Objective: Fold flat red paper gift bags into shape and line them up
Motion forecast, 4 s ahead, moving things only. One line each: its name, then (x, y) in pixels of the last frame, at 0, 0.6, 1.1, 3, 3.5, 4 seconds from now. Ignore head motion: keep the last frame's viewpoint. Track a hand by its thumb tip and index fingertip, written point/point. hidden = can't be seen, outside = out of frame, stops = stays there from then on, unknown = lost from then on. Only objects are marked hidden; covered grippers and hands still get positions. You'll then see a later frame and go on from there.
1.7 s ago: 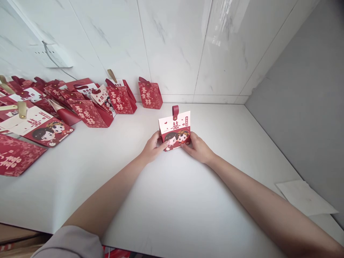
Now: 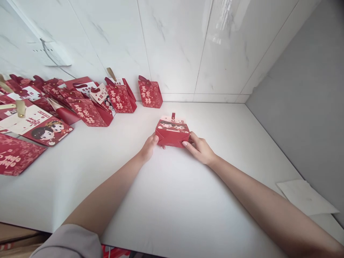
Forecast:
red and cream gift bag with cartoon couple: (173, 133) (173, 134) (172, 134) (171, 134) (174, 136) (164, 148)
left hand: (156, 135)/(169, 132) (166, 138)/(169, 135) (166, 138)/(168, 136) (169, 142)/(169, 127) (163, 136)/(159, 127) (137, 125)/(147, 125)
right hand: (183, 142)/(183, 141) (184, 141)/(184, 141) (184, 142)/(184, 140) (183, 150)/(178, 143) (190, 135)/(192, 128) (188, 135)/(188, 157)

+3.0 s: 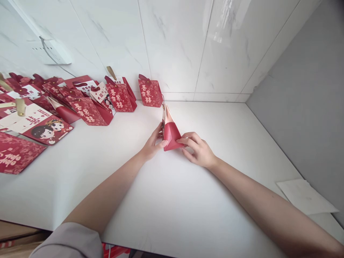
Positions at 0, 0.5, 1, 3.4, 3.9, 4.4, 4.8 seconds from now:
red and cream gift bag with cartoon couple: (171, 133) (174, 135) (164, 147) hidden outside stops
left hand: (169, 141)/(169, 126) (163, 135)/(159, 126) (137, 124)/(147, 124) unknown
right hand: (183, 149)/(178, 142) (191, 134)/(193, 127) (188, 134)/(188, 156) (189, 149)/(188, 152) (187, 150)/(187, 153) (184, 149)/(184, 154) (183, 147)/(182, 153)

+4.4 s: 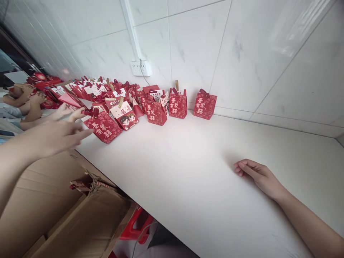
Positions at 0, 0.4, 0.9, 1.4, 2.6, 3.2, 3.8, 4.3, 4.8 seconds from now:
red floral gift bag with Chinese characters: (156, 113) (156, 110) (159, 113) (228, 138) (227, 144) (233, 141) stops
left hand: (103, 128)/(95, 129) (164, 118)/(143, 111) (168, 123)/(150, 112) (211, 139)/(213, 138) (214, 137)/(216, 137) (218, 142)/(215, 147) (221, 140)/(217, 148) (226, 158)/(226, 145) (227, 157)/(223, 147)
right hand: (241, 164)/(236, 169) (241, 162)/(235, 167) (237, 158)/(232, 164) (237, 159)/(245, 140) (241, 157)/(241, 159) (251, 152)/(249, 159) (251, 152)/(251, 162) (254, 150)/(247, 157) (242, 158)/(238, 150)

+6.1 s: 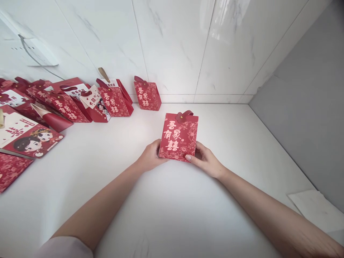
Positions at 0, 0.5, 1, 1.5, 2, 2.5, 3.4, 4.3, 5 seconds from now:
left hand: (176, 159)/(172, 146) (176, 158)/(172, 146) (175, 158)/(171, 147) (176, 158)/(172, 146) (176, 158)/(172, 146) (173, 157)/(172, 141) (161, 146)/(170, 134) (172, 159)/(182, 148) (164, 142)/(164, 135)
right hand: (187, 156)/(184, 148) (187, 156)/(183, 147) (187, 156)/(183, 147) (187, 156)/(183, 148) (187, 156)/(184, 149) (191, 154)/(190, 147) (193, 160)/(185, 152) (198, 151)/(213, 131) (191, 150)/(190, 150)

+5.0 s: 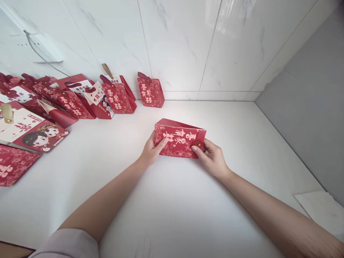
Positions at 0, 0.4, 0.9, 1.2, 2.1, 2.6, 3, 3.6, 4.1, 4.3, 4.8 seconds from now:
red floral gift bag with Chinese characters: (180, 140) (178, 140) (178, 140) (178, 139) (190, 135) (186, 142) (185, 141) (184, 130) (181, 121) (183, 124) (187, 124)
left hand: (166, 139)/(167, 131) (165, 136)/(165, 134) (163, 136)/(166, 135) (164, 136)/(165, 132) (167, 138)/(170, 130) (171, 143)/(178, 149) (171, 143)/(178, 146) (171, 130)/(173, 132) (168, 121)/(172, 119) (168, 122)/(172, 119) (171, 122)/(170, 117)
right hand: (194, 147)/(193, 146) (194, 146)/(199, 153) (202, 143)/(203, 150) (202, 140)/(208, 147) (195, 147)/(187, 152) (200, 140)/(189, 147) (200, 139)/(188, 144) (203, 128)/(194, 129) (197, 127)/(191, 119) (198, 127)/(195, 120) (196, 129)/(182, 125)

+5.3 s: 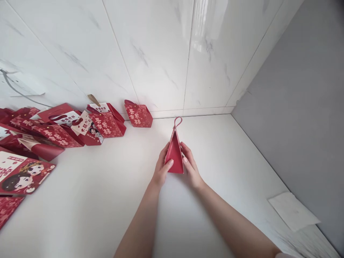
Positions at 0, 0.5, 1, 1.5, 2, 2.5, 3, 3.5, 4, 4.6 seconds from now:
red floral gift bag with Chinese characters: (175, 153) (169, 146) (171, 144) (173, 145) (170, 141) (171, 144) (181, 157) (188, 147) (183, 148) (181, 147)
left hand: (174, 160)/(172, 145) (156, 151)/(158, 146) (159, 151)/(164, 147) (163, 157)/(159, 144) (157, 150)/(164, 144) (154, 149)/(164, 144) (157, 153)/(172, 151) (169, 159)/(177, 152) (169, 158)/(176, 157) (168, 154)/(174, 153)

